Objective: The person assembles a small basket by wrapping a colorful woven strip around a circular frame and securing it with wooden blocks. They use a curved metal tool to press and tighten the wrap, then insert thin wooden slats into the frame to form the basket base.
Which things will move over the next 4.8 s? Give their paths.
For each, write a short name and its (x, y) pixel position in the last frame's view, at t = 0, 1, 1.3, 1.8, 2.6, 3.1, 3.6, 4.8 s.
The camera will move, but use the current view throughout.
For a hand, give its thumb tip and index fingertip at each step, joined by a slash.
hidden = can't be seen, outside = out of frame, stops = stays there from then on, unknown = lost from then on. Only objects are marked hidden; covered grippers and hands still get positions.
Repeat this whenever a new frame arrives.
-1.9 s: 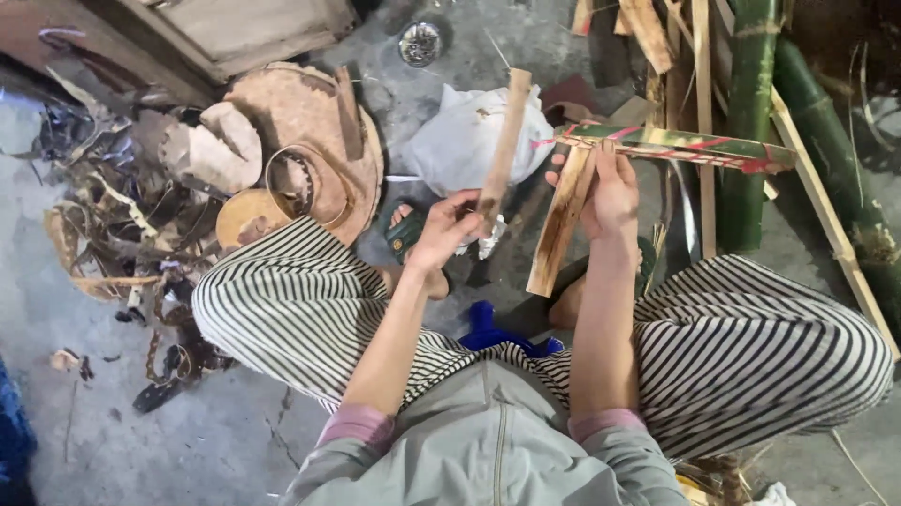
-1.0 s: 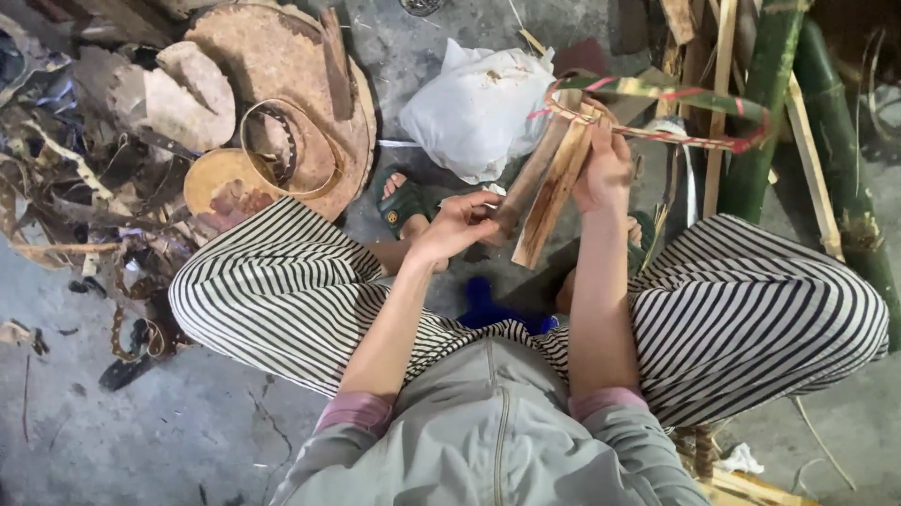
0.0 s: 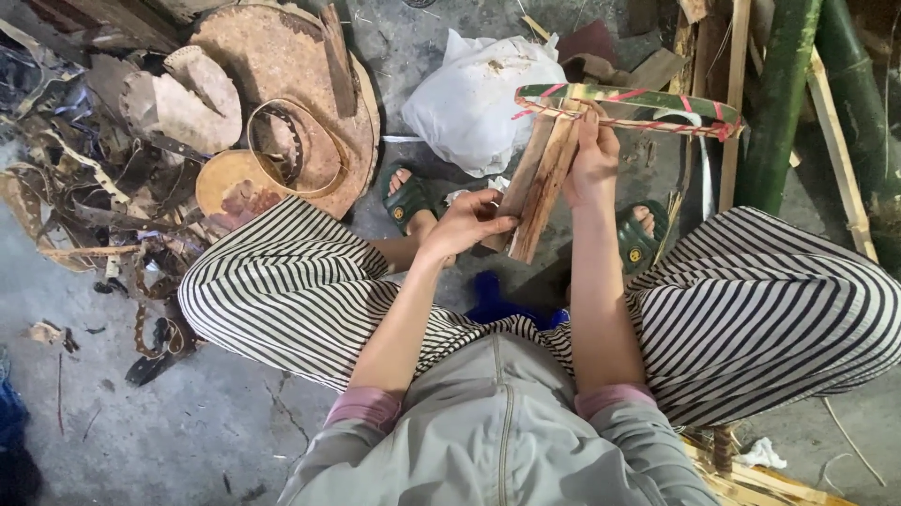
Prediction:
green bamboo hoop with red binding: (628, 111) (666, 116) (749, 139) (664, 142) (678, 166) (679, 159) (677, 151) (728, 133)
yellowish wooden stave with dark streaks: (545, 183) (565, 183) (618, 179) (565, 168) (573, 160) (572, 160) (574, 154) (580, 182)
narrow brown wooden slat: (522, 171) (480, 142) (582, 93) (676, 146) stops
wide pinkish wooden stave: hidden hidden hidden hidden outside outside outside (645, 171)
rough pale wooden plank: outside outside outside outside (693, 24) (670, 53) stops
left hand: (518, 220)/(507, 215) (500, 182)/(497, 178) (591, 133)/(573, 108) (660, 1)/(657, 2) outside outside outside (524, 198)/(518, 187)
right hand: (593, 114)/(575, 118) (624, 126)/(615, 112) (700, 134)/(687, 116) (631, 129)/(623, 128) (644, 142)/(644, 132) (638, 137)/(633, 127) (633, 131)/(629, 121) (655, 120)/(652, 98)

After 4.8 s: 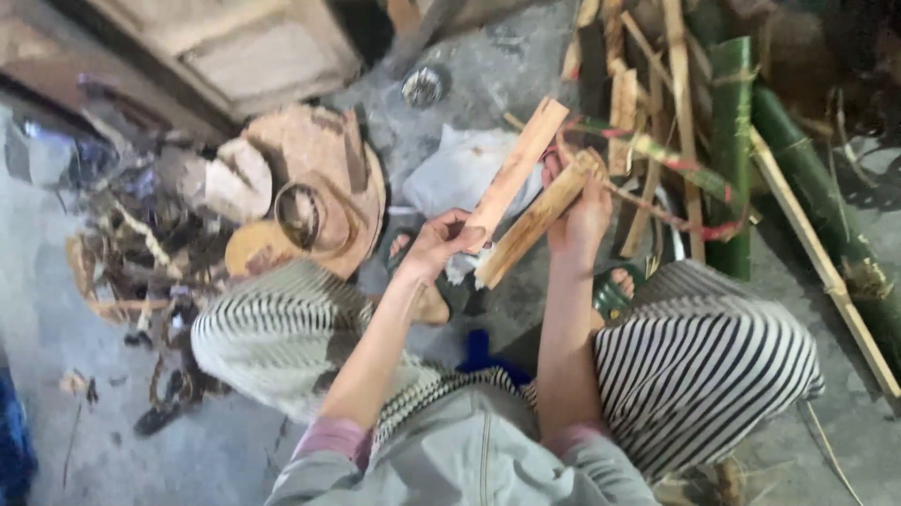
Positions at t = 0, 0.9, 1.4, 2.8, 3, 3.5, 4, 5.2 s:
green bamboo hoop with red binding: (650, 180) (571, 178) (572, 177) (547, 186) (534, 189) (508, 195) (503, 202) (498, 200)
yellowish wooden stave with dark streaks: (535, 222) (499, 242) (501, 244) (493, 253) (489, 253) (475, 258) stops
wide pinkish wooden stave: (514, 174) (453, 228) (446, 225) (415, 237) (415, 239) (406, 251) (400, 253) (395, 254)
left hand: (483, 232)/(480, 225) (456, 281)/(456, 266) (467, 283)/(469, 264) (464, 219)/(462, 203) (471, 211)/(475, 197) (460, 214)/(463, 218) (458, 211)/(463, 219) (465, 216)/(466, 220)
right hand: (590, 170)/(588, 154) (531, 177)/(521, 171) (539, 184)/(522, 173) (519, 190)/(512, 188) (514, 191)/(505, 195) (479, 198)/(482, 192) (477, 197)/(492, 197) (479, 206)/(478, 202)

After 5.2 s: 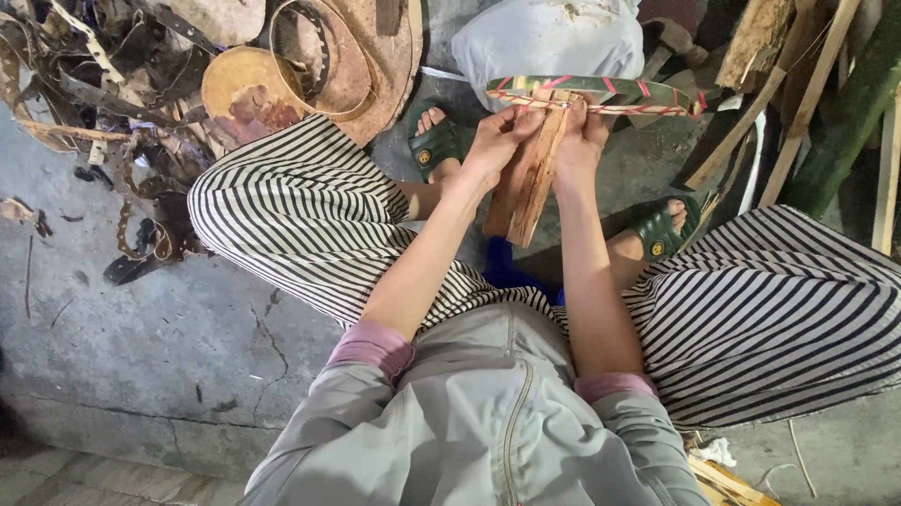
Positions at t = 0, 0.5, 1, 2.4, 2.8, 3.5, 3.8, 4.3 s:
green bamboo hoop with red binding: (595, 96) (594, 96) (586, 94) (576, 98) (576, 96) (563, 88) (543, 71) (549, 81)
left hand: (548, 110)/(543, 114) (538, 111)/(546, 114) (536, 112)/(545, 119) (533, 113)/(540, 113) (527, 104)/(538, 114) (520, 104)/(528, 107) (502, 95)/(518, 101) (506, 102)/(525, 108)
right hand: (568, 99)/(564, 91) (579, 104)/(567, 96) (590, 104)/(571, 98) (575, 108)/(564, 103) (567, 109)/(559, 103) (557, 106)/(552, 102) (540, 116)/(543, 105) (534, 124)/(532, 111)

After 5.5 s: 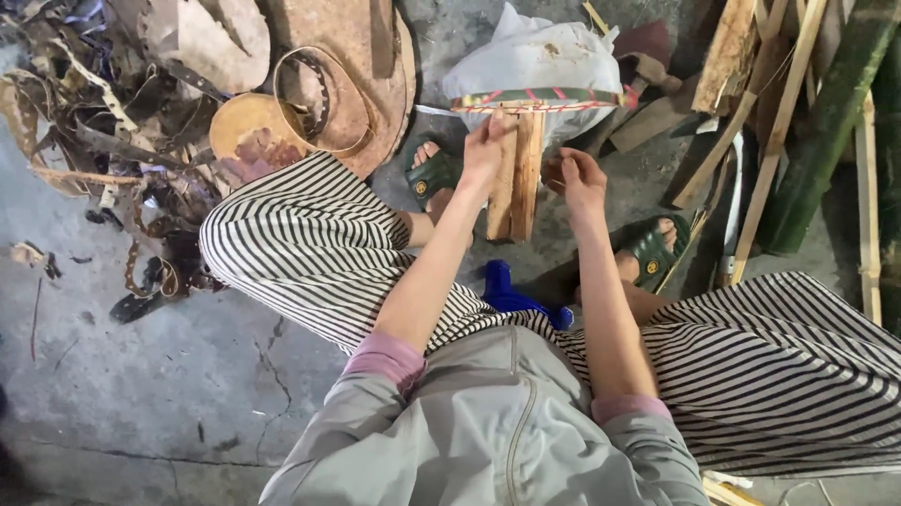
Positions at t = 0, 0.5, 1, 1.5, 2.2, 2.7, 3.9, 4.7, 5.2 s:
green bamboo hoop with red binding: (543, 100) (582, 144) (601, 270) (601, 248) (605, 241) (586, 192) (505, 138) (513, 70) (563, 18)
yellowish wooden stave with dark streaks: (527, 174) (550, 193) (576, 199) (571, 205) (566, 205) (556, 215) (518, 198) (518, 159) (542, 113)
wide pinkish wooden stave: (503, 174) (521, 187) (553, 196) (549, 198) (547, 201) (534, 212) (494, 201) (491, 166) (514, 119)
claw hammer with wooden handle: (617, 115) (617, 115) (617, 115) (617, 115) (617, 115) (617, 115) (617, 115) (673, 127) (685, 112)
left hand: (499, 111)/(502, 110) (529, 126)/(523, 119) (536, 179)/(552, 176) (531, 167)/(553, 167) (533, 175)/(552, 178) (530, 159)/(541, 173) (466, 157)/(456, 164) (467, 101)/(469, 93) unknown
right hand: (568, 158)/(562, 151) (569, 120)/(586, 102) (585, 178)/(604, 142) (586, 172)/(601, 135) (583, 170)/(589, 141) (567, 152)/(577, 133) (559, 175)/(587, 170) (635, 146)/(659, 148) unknown

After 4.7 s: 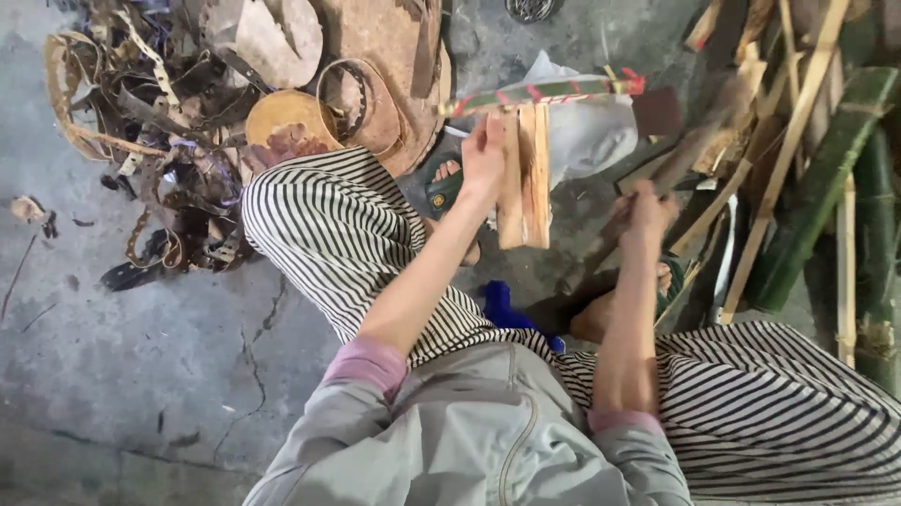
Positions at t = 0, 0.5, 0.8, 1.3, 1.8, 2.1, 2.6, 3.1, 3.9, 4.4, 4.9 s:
green bamboo hoop with red binding: (542, 94) (589, 62) (613, 45) (648, 22) (634, 58) (649, 54) (640, 56) (640, 68) (636, 45) (630, 46) (644, 72)
yellowish wooden stave with dark streaks: (535, 174) (559, 141) (571, 125) (588, 101) (581, 124) (593, 118) (594, 113) (592, 118) (595, 105) (595, 107) (592, 113)
wide pinkish wooden stave: (510, 177) (533, 143) (545, 126) (562, 101) (559, 125) (569, 125) (567, 122) (567, 127) (571, 112) stops
claw hammer with wooden handle: (676, 166) (695, 140) (709, 122) (735, 87) outside outside outside (636, 46) (642, 28) (645, 19) (644, 31)

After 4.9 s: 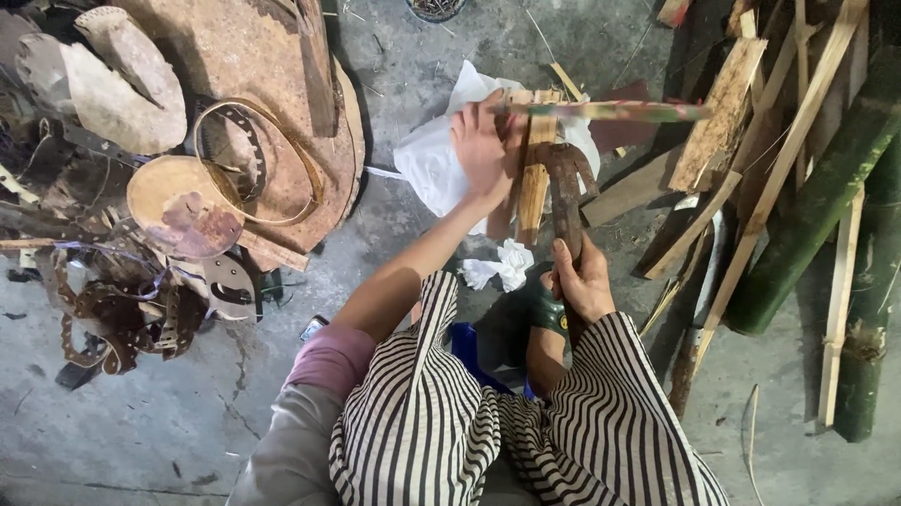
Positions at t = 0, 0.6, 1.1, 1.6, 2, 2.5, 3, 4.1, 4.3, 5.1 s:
green bamboo hoop with red binding: (598, 111) (609, 102) (609, 101) (612, 105) (614, 104) (614, 107) (610, 102) stops
claw hammer with wooden handle: (566, 214) (567, 213) (566, 212) (567, 214) (566, 214) (566, 213) (566, 212) (572, 207) (581, 198) (586, 185)
left hand: (524, 113)/(499, 97) (523, 137)/(519, 132) (506, 172)/(539, 139) (511, 177)/(531, 146) (509, 189)/(522, 138) (505, 197)/(529, 137) (525, 181)/(533, 138) (512, 176)/(522, 145) (515, 177)/(521, 153) (519, 184)/(524, 152)
right hand: (556, 242)/(552, 258) (556, 241)/(552, 252) (556, 241)/(553, 255) (555, 241)/(552, 251) (556, 243)/(553, 252) (556, 243)/(553, 253) (555, 241)/(552, 253) (566, 237)/(565, 253) (573, 221)/(567, 240) (577, 193)/(562, 207)

